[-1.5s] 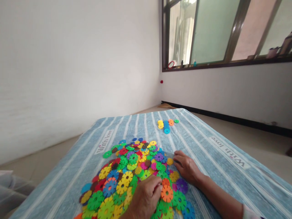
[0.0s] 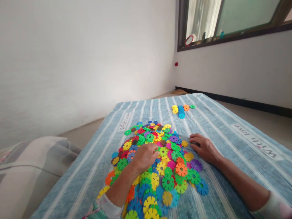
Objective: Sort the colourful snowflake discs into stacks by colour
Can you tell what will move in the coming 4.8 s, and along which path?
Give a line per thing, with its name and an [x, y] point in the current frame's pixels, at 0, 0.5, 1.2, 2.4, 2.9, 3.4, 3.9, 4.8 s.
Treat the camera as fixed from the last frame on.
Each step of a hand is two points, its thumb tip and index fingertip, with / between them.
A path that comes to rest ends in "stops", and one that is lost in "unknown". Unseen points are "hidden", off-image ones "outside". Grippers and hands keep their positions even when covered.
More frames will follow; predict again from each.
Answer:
right hand: [192, 144]/[189, 145] [192, 144]/[189, 145] [181, 131]/[180, 124] [179, 118]/[183, 118] [178, 117]/[182, 119] [184, 119]/[183, 121] [191, 119]/[189, 121] [191, 120]/[189, 122]

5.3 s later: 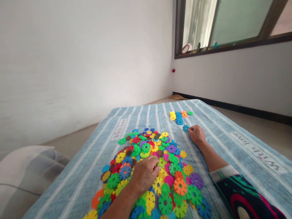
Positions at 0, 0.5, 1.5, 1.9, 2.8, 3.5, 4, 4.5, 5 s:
light blue snowflake disc: [186, 128] [185, 128] [185, 130] [185, 130] [186, 129] [184, 127] [166, 142] [156, 155] [156, 155]
light blue snowflake disc: hidden hidden hidden [139, 157] [143, 160] [141, 156] [149, 155] [154, 156] [155, 156]
left hand: [157, 167]/[156, 171] [158, 173]/[157, 175] [138, 158]/[144, 150] [141, 158]/[142, 158] [145, 165]/[148, 152] [139, 154]/[141, 146] [146, 154]/[146, 146] [152, 154]/[150, 146] [154, 155]/[151, 146]
right hand: [189, 129]/[188, 131] [189, 130]/[188, 132] [188, 131]/[189, 133] [188, 131]/[189, 132] [188, 131]/[189, 132] [187, 129]/[187, 131] [169, 143]/[172, 147] [159, 156]/[163, 159] [158, 157]/[158, 159]

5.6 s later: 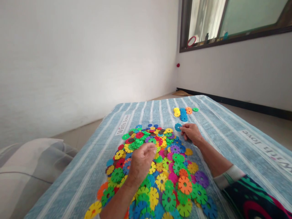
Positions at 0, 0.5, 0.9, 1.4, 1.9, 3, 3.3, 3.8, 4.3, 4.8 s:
purple snowflake disc: [175, 150] [175, 150] [175, 150] [175, 150] [175, 150] [175, 150] [175, 150] [175, 150] [175, 150] [189, 148]
left hand: [156, 150]/[156, 147] [155, 150]/[155, 149] [154, 150]/[156, 150] [156, 157]/[161, 152] [154, 157]/[159, 154] [147, 151]/[151, 152] [147, 151]/[151, 152] [154, 151]/[156, 153] [174, 149]/[175, 149] [177, 152]/[178, 149]
right hand: [179, 128]/[180, 131] [179, 131]/[181, 134] [181, 130]/[181, 131] [180, 133]/[180, 131] [180, 133]/[181, 130] [189, 150]/[188, 146] [189, 149]/[189, 148] [189, 149]/[188, 149] stops

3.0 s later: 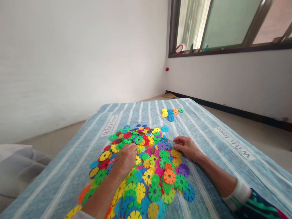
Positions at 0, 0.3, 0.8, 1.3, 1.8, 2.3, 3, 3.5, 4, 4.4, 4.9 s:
left hand: [135, 151]/[139, 152] [135, 151]/[138, 153] [142, 150]/[144, 153] [161, 148]/[161, 147] [164, 150]/[164, 147] [167, 150]/[166, 149] [166, 150]/[165, 152] [163, 152]/[166, 145] [162, 151]/[164, 142] [163, 151]/[164, 143] [164, 152]/[165, 140]
right hand: [174, 147]/[174, 144] [174, 147]/[174, 145] [174, 147]/[173, 147] [174, 147]/[173, 147] [174, 147]/[172, 147] [174, 147]/[172, 147] [174, 147]/[172, 147] [174, 147]/[172, 147] [185, 166]/[176, 156] [187, 177]/[177, 167] [184, 170]/[183, 165]

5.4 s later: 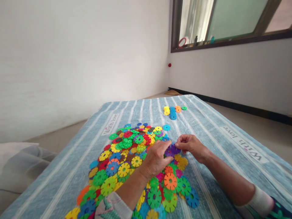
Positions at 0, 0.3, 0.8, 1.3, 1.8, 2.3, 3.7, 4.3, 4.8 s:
purple snowflake disc: [175, 148] [175, 154] [177, 147] [179, 143] [179, 143] [179, 143] [176, 138] [157, 112] [159, 107]
left hand: [170, 158]/[173, 143] [174, 160]/[176, 148] [172, 153]/[171, 144] [160, 139]/[161, 139] [161, 136]/[160, 139] [160, 136]/[159, 140] [177, 141]/[179, 141] [159, 110]/[158, 111] [161, 108]/[159, 107]
right hand: [175, 145]/[179, 147] [172, 148]/[176, 149] [175, 143]/[177, 143] [177, 139]/[178, 140] [177, 139]/[179, 140] [177, 139]/[179, 140] [176, 135]/[177, 139] [174, 138]/[174, 142] [171, 139]/[173, 144]

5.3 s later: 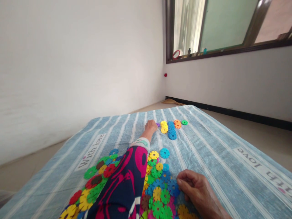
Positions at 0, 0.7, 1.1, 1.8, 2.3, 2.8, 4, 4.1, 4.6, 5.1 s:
right hand: [175, 180]/[178, 188] [175, 182]/[178, 189] [176, 183]/[177, 187] [179, 186]/[178, 190] [179, 180]/[179, 183] [179, 181]/[179, 186] [179, 185]/[179, 188] stops

